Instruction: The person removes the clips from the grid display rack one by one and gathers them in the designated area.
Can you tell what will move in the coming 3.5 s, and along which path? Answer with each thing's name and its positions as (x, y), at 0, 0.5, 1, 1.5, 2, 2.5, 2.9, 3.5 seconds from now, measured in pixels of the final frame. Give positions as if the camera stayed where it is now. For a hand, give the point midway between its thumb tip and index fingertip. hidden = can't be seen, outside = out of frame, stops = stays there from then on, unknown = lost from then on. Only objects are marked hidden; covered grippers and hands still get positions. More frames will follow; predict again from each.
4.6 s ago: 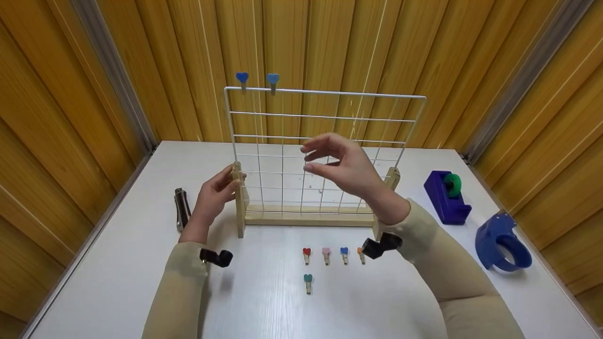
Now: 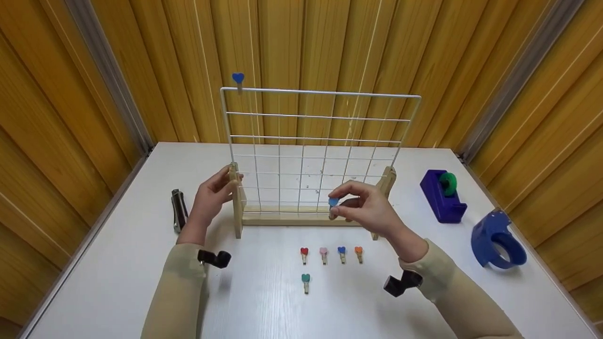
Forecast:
light blue heart clip: (333, 207) (336, 245) (329, 278) stops
right hand: (336, 208) (337, 244) (330, 278) (328, 282) (328, 283) (333, 279) (335, 268) (321, 239)

